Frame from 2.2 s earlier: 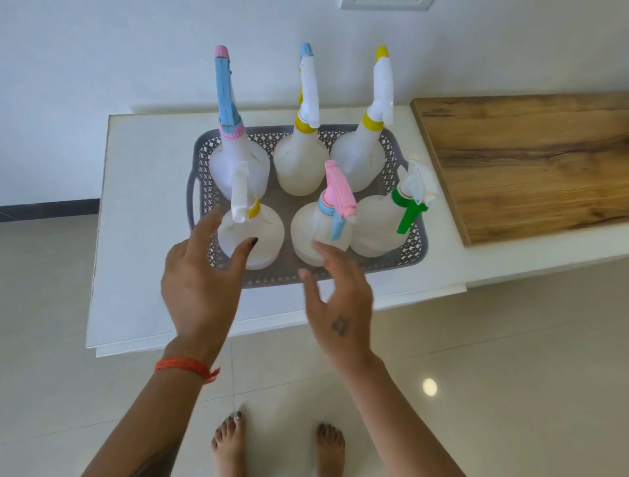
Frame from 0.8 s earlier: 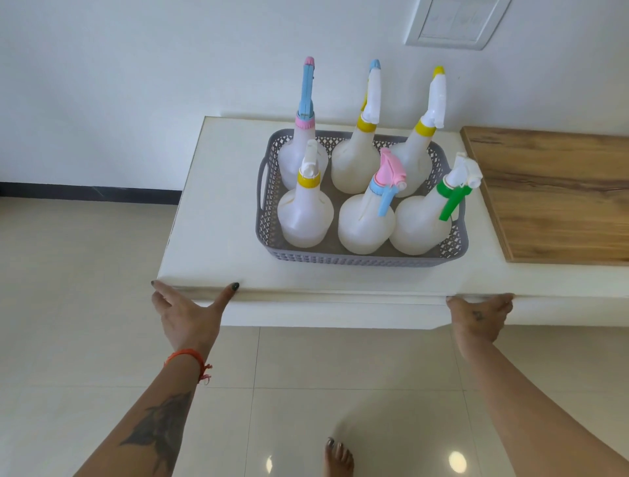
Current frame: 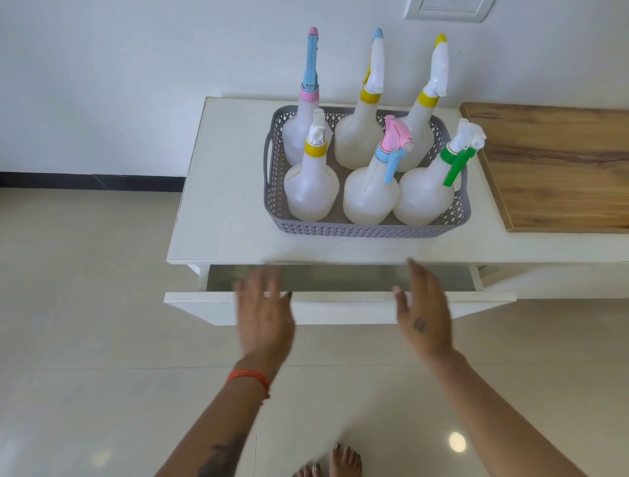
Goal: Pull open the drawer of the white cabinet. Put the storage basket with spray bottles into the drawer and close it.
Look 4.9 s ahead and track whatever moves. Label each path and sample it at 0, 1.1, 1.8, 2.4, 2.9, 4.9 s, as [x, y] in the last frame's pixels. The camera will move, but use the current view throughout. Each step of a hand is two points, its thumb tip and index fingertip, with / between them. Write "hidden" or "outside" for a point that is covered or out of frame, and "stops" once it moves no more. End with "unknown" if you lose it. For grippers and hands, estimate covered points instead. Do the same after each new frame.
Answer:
white cabinet drawer: [340, 293] [339, 323] [340, 346] [337, 349] outside outside
left hand: [287, 292]/[273, 264] [337, 415]/[333, 379] outside/[336, 463] outside [350, 425]/[340, 397] [279, 153]/[270, 125]
right hand: [398, 290]/[413, 263] [370, 405]/[366, 398] outside outside [388, 434]/[396, 397] unknown

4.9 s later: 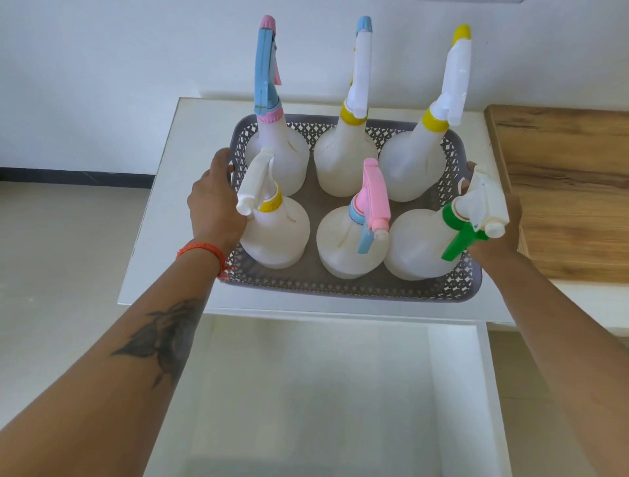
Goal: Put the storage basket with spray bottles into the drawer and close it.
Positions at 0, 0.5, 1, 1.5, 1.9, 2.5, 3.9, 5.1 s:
gray plastic basket with spray bottles: [349, 208] [328, 311] [304, 431] [307, 418] [312, 405] [318, 404] outside outside
white cabinet drawer: [329, 403] [329, 403] [329, 403] [329, 403] [329, 403] [329, 403] outside [312, 423]

